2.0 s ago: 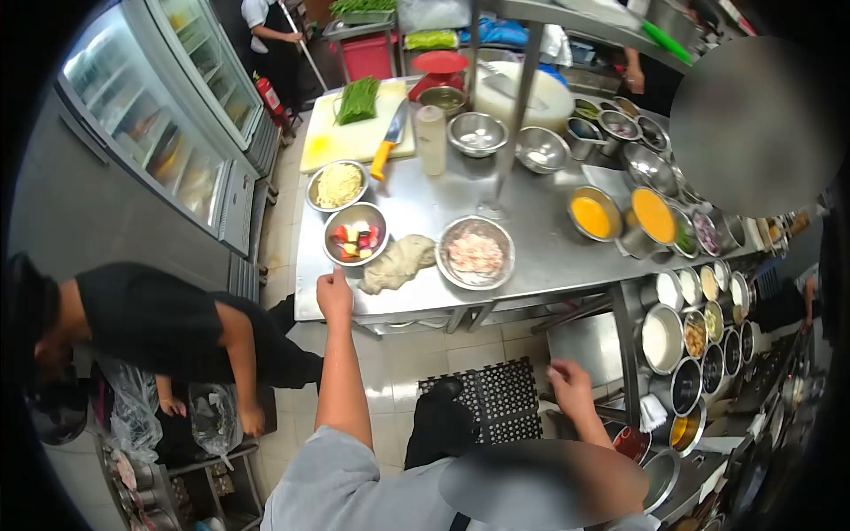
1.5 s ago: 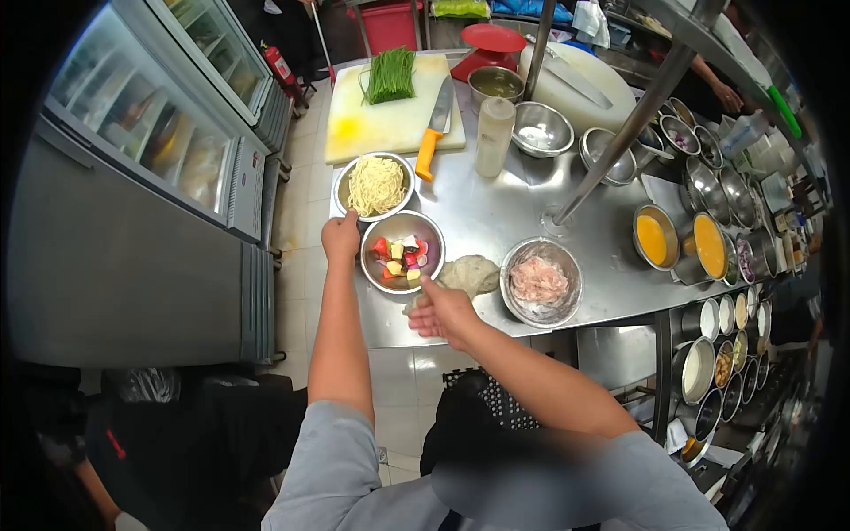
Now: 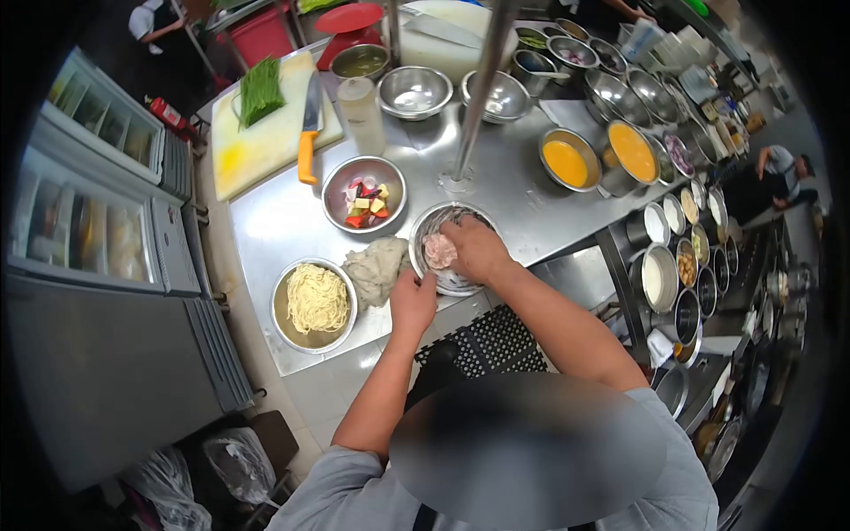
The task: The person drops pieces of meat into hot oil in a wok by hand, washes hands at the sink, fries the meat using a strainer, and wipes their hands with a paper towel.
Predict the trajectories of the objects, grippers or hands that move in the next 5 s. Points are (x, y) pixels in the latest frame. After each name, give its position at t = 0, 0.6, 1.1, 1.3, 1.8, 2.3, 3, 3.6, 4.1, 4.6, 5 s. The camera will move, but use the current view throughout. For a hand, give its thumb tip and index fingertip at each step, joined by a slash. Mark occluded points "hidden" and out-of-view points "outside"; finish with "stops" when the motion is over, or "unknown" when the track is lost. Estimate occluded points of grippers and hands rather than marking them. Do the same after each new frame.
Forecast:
steel bowl with flour residue: (453, 248) (604, 470) outside outside outside outside hidden hidden hidden hidden hidden
clump of battered raw meat: (442, 250) (589, 454) outside outside outside outside outside (668, 527) (668, 523) stops
left hand: (433, 276)/(430, 287) (599, 461)/(595, 459) outside outside outside outside outside (681, 528)/outside (682, 525)/outside stops
right hand: (460, 260)/(450, 232) (592, 476)/(612, 467) outside outside outside outside outside outside outside outside outside

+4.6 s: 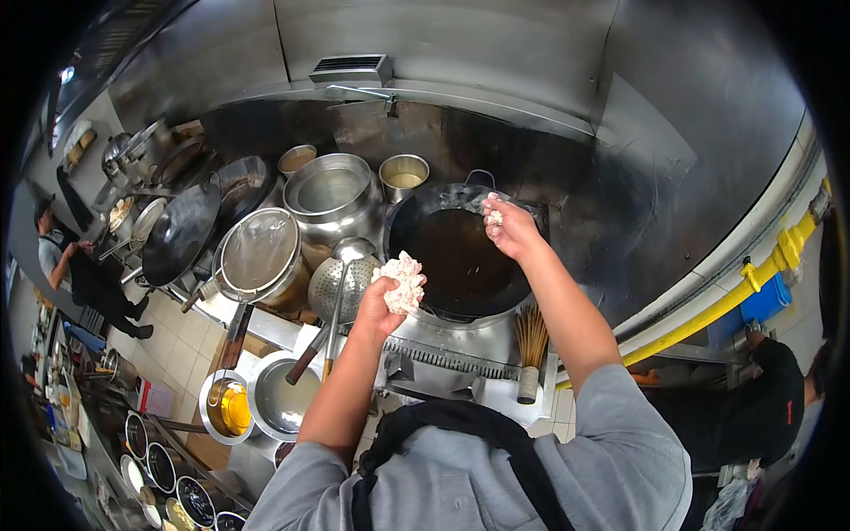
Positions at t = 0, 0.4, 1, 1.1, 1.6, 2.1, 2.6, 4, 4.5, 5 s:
clump of battered raw meat: (401, 283) (397, 289) (375, 326) (377, 332) (423, 313) (426, 318) (409, 321) (425, 320) (420, 314) (407, 318)
left hand: (397, 283)/(410, 260) (394, 291)/(404, 268) (371, 324)/(381, 302) (372, 323)/(381, 306) (428, 303)/(432, 291) (425, 309)/(436, 296) (410, 311)/(419, 302) (424, 304)/(428, 297) (416, 299)/(426, 293) (410, 315)/(410, 298)
right hand: (494, 194)/(489, 203) (487, 180)/(489, 195) (460, 251)/(460, 249) (460, 248)/(463, 248) (437, 299)/(432, 289) (457, 290)/(449, 273) (483, 235)/(476, 245) (439, 315)/(434, 297) (428, 311)/(425, 290) (448, 245)/(441, 243)

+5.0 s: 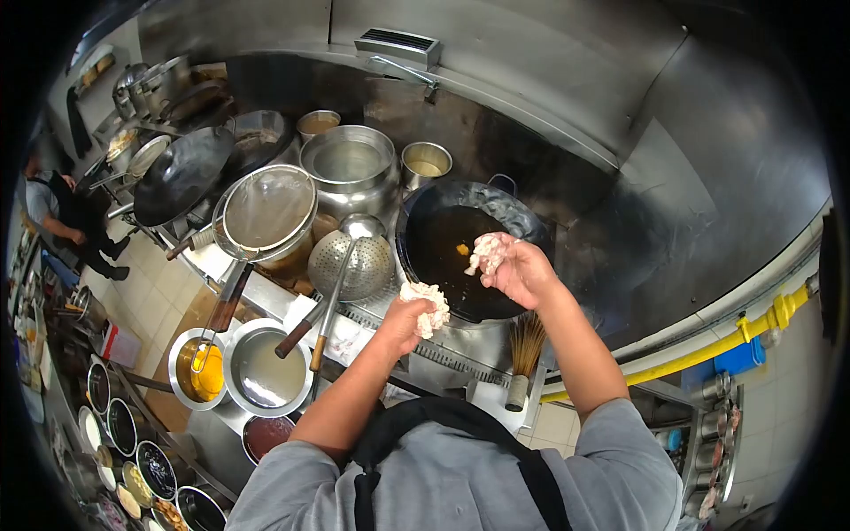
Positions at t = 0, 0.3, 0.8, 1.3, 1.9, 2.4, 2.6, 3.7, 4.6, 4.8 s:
clump of battered raw meat: (426, 307) (407, 303) (378, 314) (394, 300) (418, 288) (422, 286) (419, 291) (402, 296) (446, 278) (447, 288)
left hand: (430, 304)/(432, 287) (414, 302)/(415, 287) (380, 308)/(381, 295) (405, 306)/(404, 286) (430, 293)/(429, 276) (430, 294)/(429, 274) (426, 298)/(426, 275) (394, 300)/(404, 279) (430, 278)/(433, 257) (450, 285)/(445, 266)
right hand: (493, 242)/(486, 238) (500, 224)/(500, 222) (455, 239)/(466, 238) (445, 269)/(441, 260) (475, 279)/(469, 260) (494, 257)/(487, 246) (518, 233)/(511, 229) (476, 253)/(479, 247) (471, 270)/(459, 263) (456, 286)/(445, 272)

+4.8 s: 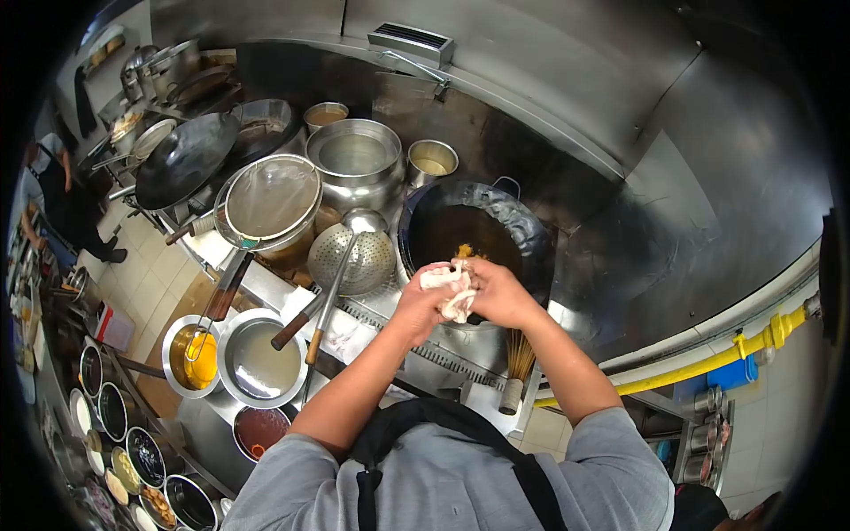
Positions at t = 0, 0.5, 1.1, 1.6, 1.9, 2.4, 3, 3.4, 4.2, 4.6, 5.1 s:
clump of battered raw meat: (452, 289) (452, 292) (450, 288) (451, 285) (455, 290) (445, 299) (421, 299) (391, 302) (428, 278) (444, 286) (427, 286)
left hand: (454, 287)/(450, 268) (442, 290)/(447, 279) (451, 280)/(456, 271) (453, 274)/(454, 267) (466, 293)/(464, 275) (450, 289)/(455, 283) (429, 288)/(430, 279) (397, 293)/(400, 284) (437, 288)/(431, 269) (449, 295)/(450, 271) (438, 283)/(438, 272)
right hand: (461, 289)/(450, 274) (477, 268)/(470, 269) (472, 273)/(473, 275) (483, 276)/(472, 262) (477, 285)/(478, 265) (489, 281)/(484, 266) (534, 217)/(531, 224) (487, 222)/(492, 215) (454, 298)/(451, 272) (494, 275)/(483, 262) (493, 279)/(485, 272)

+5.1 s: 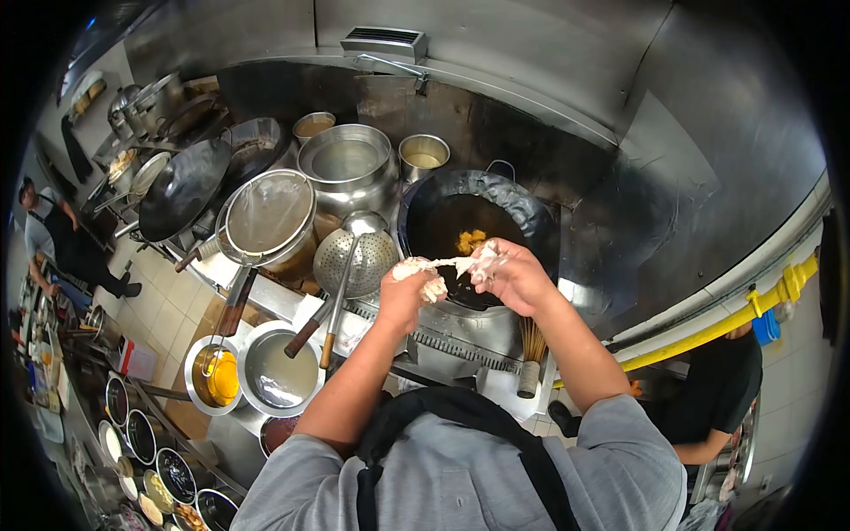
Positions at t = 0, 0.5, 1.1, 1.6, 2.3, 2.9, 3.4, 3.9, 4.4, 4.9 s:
clump of battered raw meat: (421, 277) (430, 274) (405, 289) (408, 294) (443, 279) (422, 287) (424, 276) (416, 284) (400, 289) (383, 305)
left hand: (433, 274)/(432, 262) (433, 273)/(438, 258) (401, 296)/(409, 273) (405, 293)/(412, 283) (430, 270)/(443, 262) (422, 274)/(420, 271) (429, 269)/(418, 264) (420, 278)/(410, 270) (404, 283)/(399, 269) (377, 300)/(381, 286)
right hand: (484, 263)/(475, 256) (501, 247)/(498, 236) (480, 230)/(489, 225) (453, 255)/(451, 240) (455, 274)/(446, 260) (466, 264)/(461, 260) (469, 274)/(461, 273) (506, 226)/(505, 221) (505, 185)/(500, 203) (462, 245)/(463, 230)

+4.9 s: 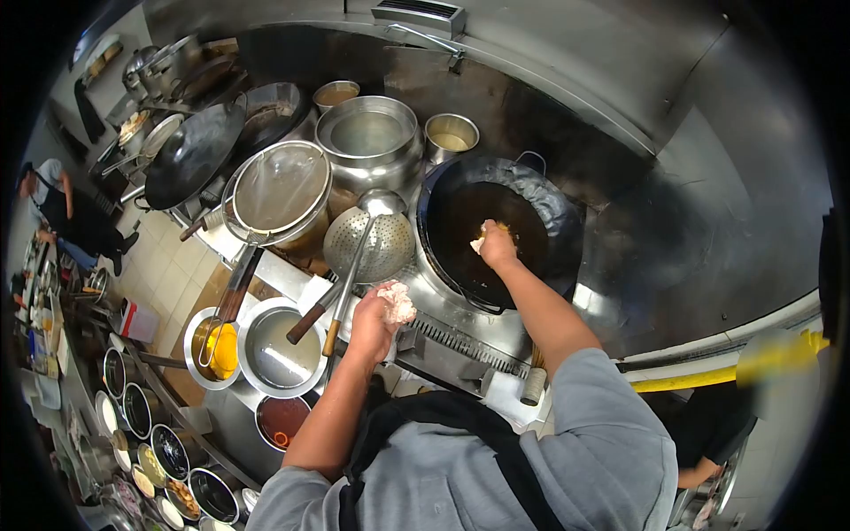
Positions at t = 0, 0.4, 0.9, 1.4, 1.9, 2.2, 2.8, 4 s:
clump of battered raw meat: (396, 303) (427, 295) (444, 303) (439, 306) (424, 289) (415, 297) (438, 272) (429, 274)
left hand: (390, 297)/(396, 281) (425, 290)/(430, 279) (449, 299)/(455, 284) (446, 303)/(445, 291) (425, 286)/(427, 275) (398, 282)/(419, 275) (441, 281)/(443, 262) (429, 281)/(436, 263)
right hand: (484, 241)/(487, 224) (455, 282)/(440, 270) (489, 260)/(482, 252) (489, 285)/(482, 284) (535, 234)/(529, 229) (515, 250)/(518, 249) (496, 255)/(494, 238) (551, 200)/(539, 202)

